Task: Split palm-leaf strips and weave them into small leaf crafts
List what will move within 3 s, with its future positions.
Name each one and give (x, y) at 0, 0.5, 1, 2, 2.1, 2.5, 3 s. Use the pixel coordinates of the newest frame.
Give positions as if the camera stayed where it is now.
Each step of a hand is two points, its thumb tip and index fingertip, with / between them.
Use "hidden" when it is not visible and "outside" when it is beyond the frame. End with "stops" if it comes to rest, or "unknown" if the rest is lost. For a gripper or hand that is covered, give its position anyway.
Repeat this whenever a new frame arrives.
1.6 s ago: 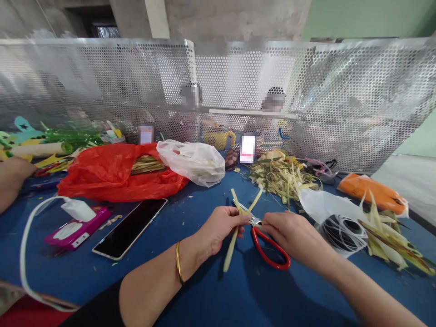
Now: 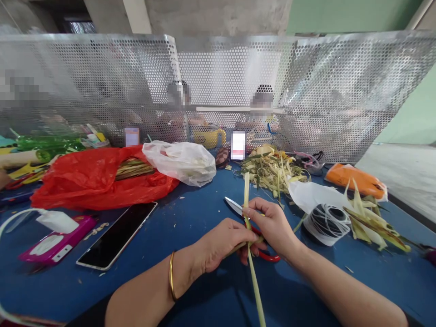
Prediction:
interwoven pale palm-leaf strips: (248, 231) (243, 223) (237, 213) (238, 219) (238, 219) (245, 220) (243, 222)
left hand: (262, 238)/(265, 252) (252, 213)/(255, 229) (242, 207)/(248, 212) (250, 219)/(246, 212) (249, 218)/(245, 212) (249, 221)/(254, 220) (255, 220)/(249, 229)
right hand: (241, 207)/(248, 217) (257, 215)/(257, 220) (248, 224)/(241, 227) (233, 256)/(234, 256) (235, 255)/(231, 255) (254, 199)/(255, 211) (252, 202)/(265, 222)

